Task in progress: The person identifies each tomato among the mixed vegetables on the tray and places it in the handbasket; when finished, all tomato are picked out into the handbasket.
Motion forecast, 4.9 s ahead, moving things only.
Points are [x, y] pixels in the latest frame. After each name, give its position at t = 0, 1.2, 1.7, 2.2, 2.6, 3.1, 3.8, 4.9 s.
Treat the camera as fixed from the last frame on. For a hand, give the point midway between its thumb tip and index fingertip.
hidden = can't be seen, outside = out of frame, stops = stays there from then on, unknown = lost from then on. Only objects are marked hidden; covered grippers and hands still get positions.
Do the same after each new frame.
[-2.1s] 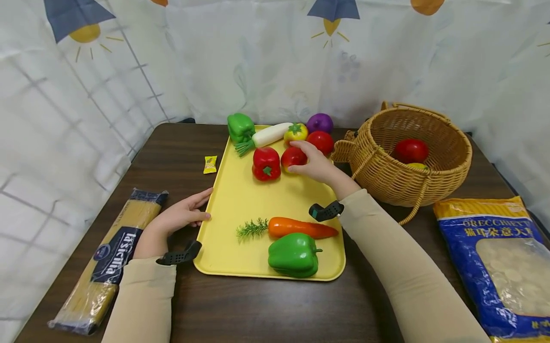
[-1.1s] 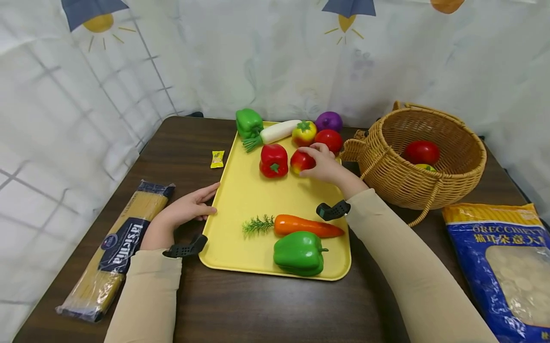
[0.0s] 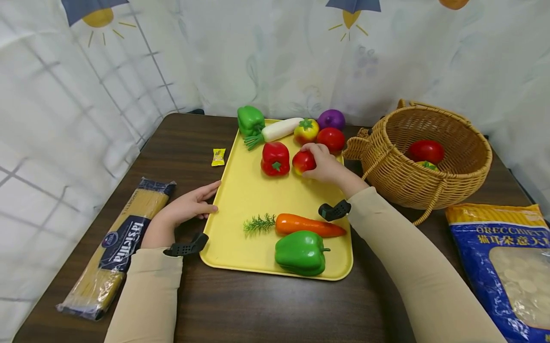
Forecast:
red and yellow tomato: [304, 163] [307, 160] [315, 172] [328, 163] [346, 160] [416, 132] [437, 136] hidden
right hand: [294, 162] [297, 159] [304, 174] [319, 162] [340, 156] [410, 129] [433, 128] [425, 126]

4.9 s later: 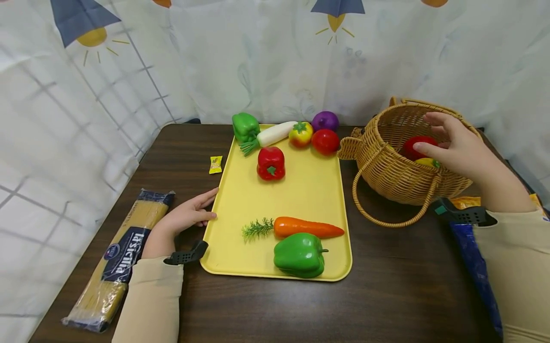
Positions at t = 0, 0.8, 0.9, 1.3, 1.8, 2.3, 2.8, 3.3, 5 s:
red and yellow tomato: [326, 142] [326, 142] [326, 142] [326, 142] [321, 142] [319, 143] [309, 156] [319, 144] [297, 162]
right hand: [414, 123] [301, 112] [298, 114] [306, 124] [311, 138] [311, 140] [305, 139] [305, 143] [285, 155]

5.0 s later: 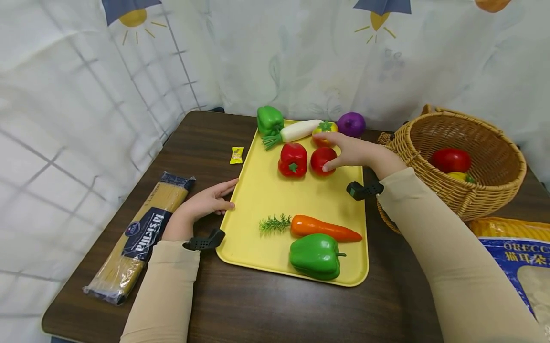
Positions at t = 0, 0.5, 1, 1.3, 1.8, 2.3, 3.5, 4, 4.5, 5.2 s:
red and yellow tomato: [323, 161] [326, 160] [327, 162] [326, 161] [330, 146] [344, 141] [404, 143] [462, 142] [455, 146] [446, 159]
right hand: [311, 153] [316, 157] [319, 160] [318, 159] [325, 147] [335, 142] [404, 139] [456, 134] [455, 138] [451, 142]

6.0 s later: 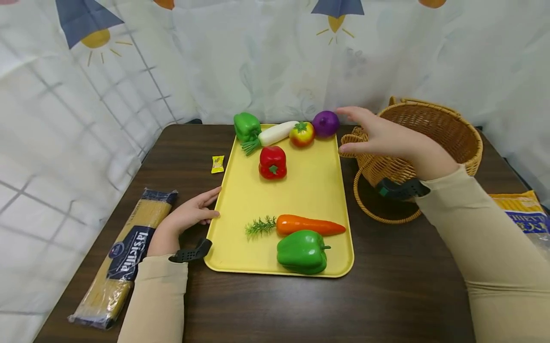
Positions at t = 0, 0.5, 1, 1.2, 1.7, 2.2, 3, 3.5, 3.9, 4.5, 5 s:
right hand: [330, 128] [283, 126] [284, 136] [286, 136] [291, 137] [291, 140] [292, 145] [290, 140] [287, 141] [283, 131] unknown

